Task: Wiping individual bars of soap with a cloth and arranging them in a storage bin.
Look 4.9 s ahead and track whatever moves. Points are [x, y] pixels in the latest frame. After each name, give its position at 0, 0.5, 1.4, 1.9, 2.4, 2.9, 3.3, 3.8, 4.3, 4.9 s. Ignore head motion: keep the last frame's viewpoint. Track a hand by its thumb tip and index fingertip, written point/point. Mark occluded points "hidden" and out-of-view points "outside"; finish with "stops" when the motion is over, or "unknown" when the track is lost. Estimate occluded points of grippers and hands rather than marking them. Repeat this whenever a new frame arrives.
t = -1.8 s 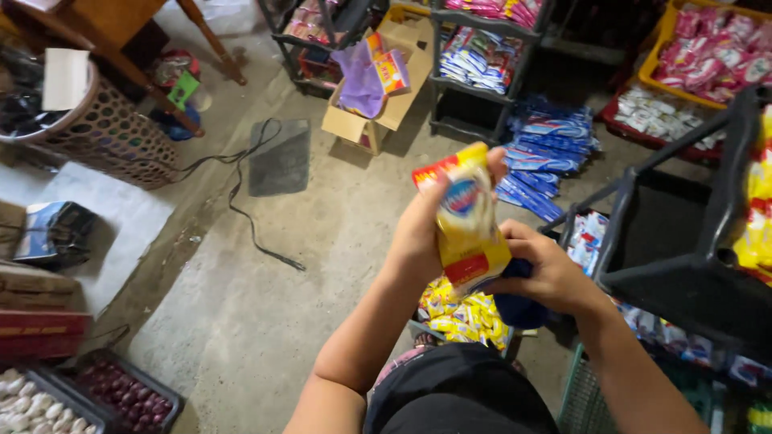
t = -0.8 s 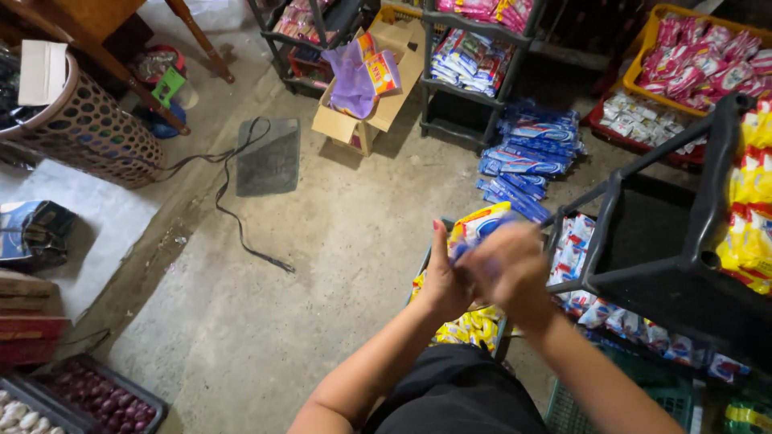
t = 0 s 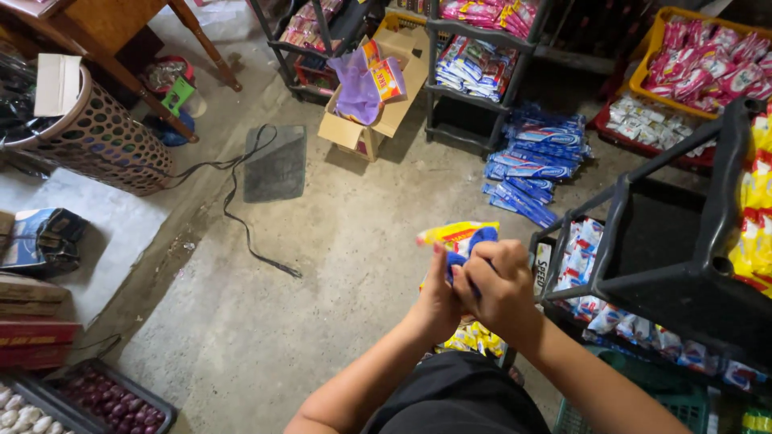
yellow soap packet strip: [456, 241] [460, 274] [489, 253] [446, 267] [331, 303] [293, 331] [309, 336] [284, 345] [266, 339] [265, 367]
blue cloth: [473, 250] [465, 227] [513, 307] [490, 319] [363, 325] [302, 353] [321, 372] [292, 407] outside [297, 418]
left hand: [434, 250]/[477, 253] [429, 243]/[476, 241] [445, 228]/[499, 235] [427, 275]/[460, 254] [259, 356]/[353, 252] [245, 389]/[318, 296] [255, 368]/[325, 300] [241, 410]/[312, 322] [234, 408]/[285, 344] [236, 403]/[289, 330]
right hand: [450, 266]/[469, 279] [464, 218]/[475, 240] [495, 290]/[500, 266] [470, 317]/[458, 287] [342, 373]/[340, 361] [293, 396]/[309, 355] [334, 393]/[311, 378] [285, 398]/[302, 397] [255, 431]/outside [265, 415]/[284, 413]

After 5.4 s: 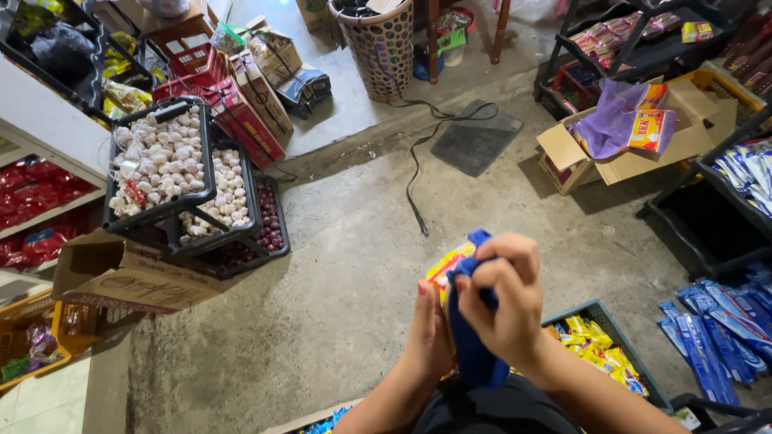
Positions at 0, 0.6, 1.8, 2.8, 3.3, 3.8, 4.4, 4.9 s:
yellow soap packet strip: [446, 275] [458, 259] [536, 262] [680, 368] outside outside outside outside
blue cloth: [473, 323] [456, 282] [605, 294] [652, 423] outside outside outside outside
left hand: [420, 282]/[475, 266] [410, 278]/[476, 273] [487, 221]/[569, 217] [664, 310]/[686, 376] [737, 423]/outside outside [732, 424]/outside [699, 416]/outside
right hand: [456, 281]/[479, 291] [444, 305]/[459, 313] [597, 270]/[612, 253] [666, 392]/[697, 381] outside outside outside outside

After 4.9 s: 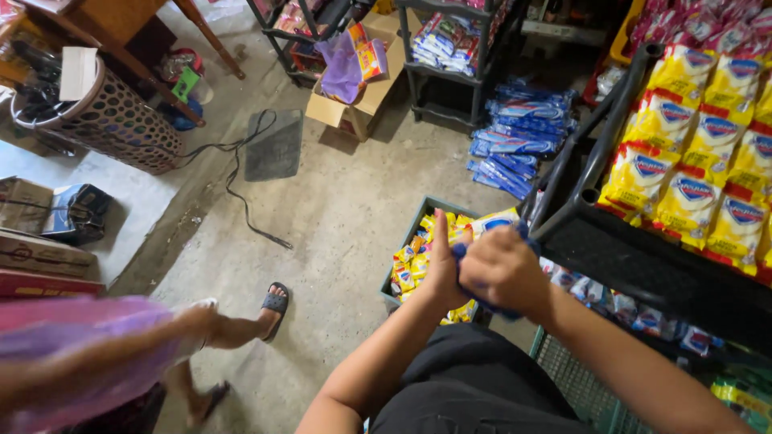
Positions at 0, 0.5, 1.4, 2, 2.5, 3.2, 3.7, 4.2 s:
yellow soap packet strip: [492, 227] [478, 261] [509, 242] [516, 259] [504, 264] [488, 282] [491, 254] [504, 235]
blue cloth: [489, 283] [502, 269] [538, 333] [532, 318] [518, 318] [511, 286] [513, 274] [488, 289]
left hand: [435, 225]/[480, 236] [439, 212]/[503, 221] [447, 187]/[524, 204] [477, 231]/[521, 256] [462, 245]/[500, 259] [447, 254]/[500, 251] [450, 241]/[505, 238] [448, 238]/[510, 242]
right hand: [452, 268]/[468, 275] [476, 204]/[488, 214] [504, 299]/[509, 277] [511, 290]/[531, 271] [499, 291]/[518, 265] [490, 244]/[507, 249] [510, 230]/[524, 233] [497, 257]/[500, 255]

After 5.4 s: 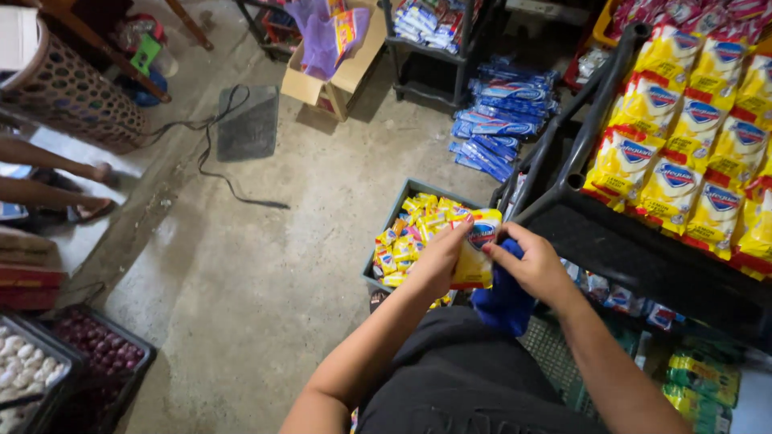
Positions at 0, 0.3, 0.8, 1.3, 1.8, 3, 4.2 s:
yellow soap packet strip: [475, 248] [477, 260] [462, 281] [476, 244] [472, 214] [419, 139] [404, 126]
blue cloth: [504, 295] [509, 262] [468, 267] [538, 263] [493, 267] [403, 187] [428, 217]
left hand: [470, 223]/[472, 232] [470, 223]/[478, 240] [437, 210]/[462, 238] [436, 201]/[481, 219] [395, 191]/[431, 199] [379, 120]/[437, 102] [370, 80]/[421, 56]
right hand: [484, 252]/[490, 246] [494, 238]/[498, 237] [451, 256]/[459, 256] [495, 246]/[493, 207] [481, 226]/[478, 226] [396, 160]/[404, 157] [409, 187]/[420, 172]

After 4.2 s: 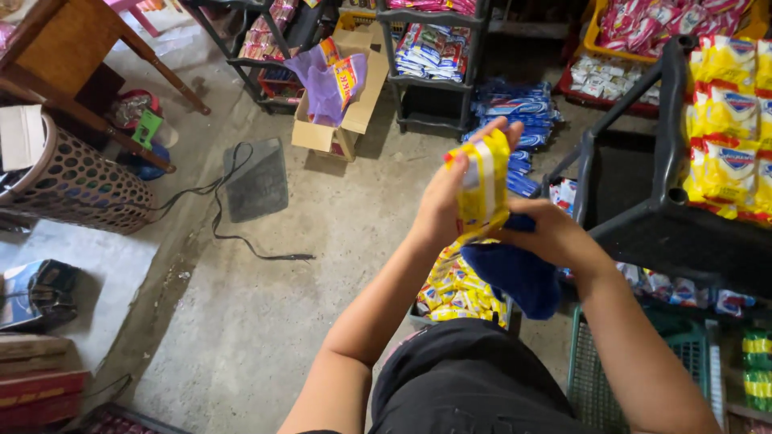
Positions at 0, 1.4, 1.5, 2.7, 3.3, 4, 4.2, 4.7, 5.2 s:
yellow soap packet strip: [481, 187] [485, 253] [485, 258] [476, 226] [477, 243] [453, 245] [462, 273] [479, 275] [460, 236]
blue cloth: [516, 271] [485, 206] [482, 210] [512, 305] [498, 290] [468, 268] [477, 267] [504, 253] [500, 306]
left hand: [456, 153]/[496, 120] [427, 210]/[494, 216] [426, 207]/[498, 217] [398, 197]/[486, 188] [433, 213]/[492, 230] [408, 222]/[468, 223] [413, 227]/[471, 250] [417, 233]/[492, 234] [377, 214]/[456, 197]
right hand: [490, 244]/[494, 226] [480, 221]/[480, 214] [481, 225]/[485, 215] [498, 298]/[495, 275] [492, 255]/[503, 247] [481, 253]/[492, 248] [450, 238]/[463, 242] [474, 206]/[486, 216] [480, 303]/[474, 275]

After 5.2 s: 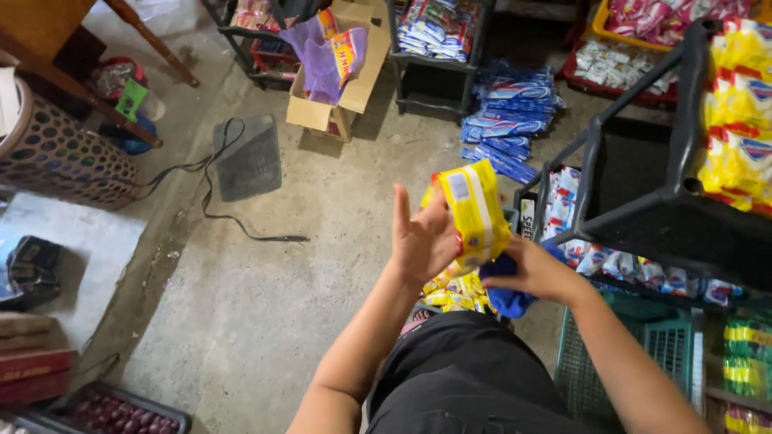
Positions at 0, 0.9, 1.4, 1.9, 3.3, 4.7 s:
yellow soap packet strip: [473, 215] [466, 220] [464, 204] [456, 221] [476, 209] [377, 258]
blue cloth: [509, 287] [484, 274] [490, 233] [465, 236] [496, 259] [416, 296]
left hand: [391, 187]/[472, 173] [440, 190]/[477, 216] [418, 196]/[471, 213] [428, 201]/[476, 217] [450, 186]/[448, 221] [355, 292]/[369, 263]
right hand: [488, 283]/[483, 256] [482, 245]/[479, 234] [440, 243]/[451, 235] [456, 229]/[460, 232] [486, 216]/[499, 202] [397, 266]/[394, 231]

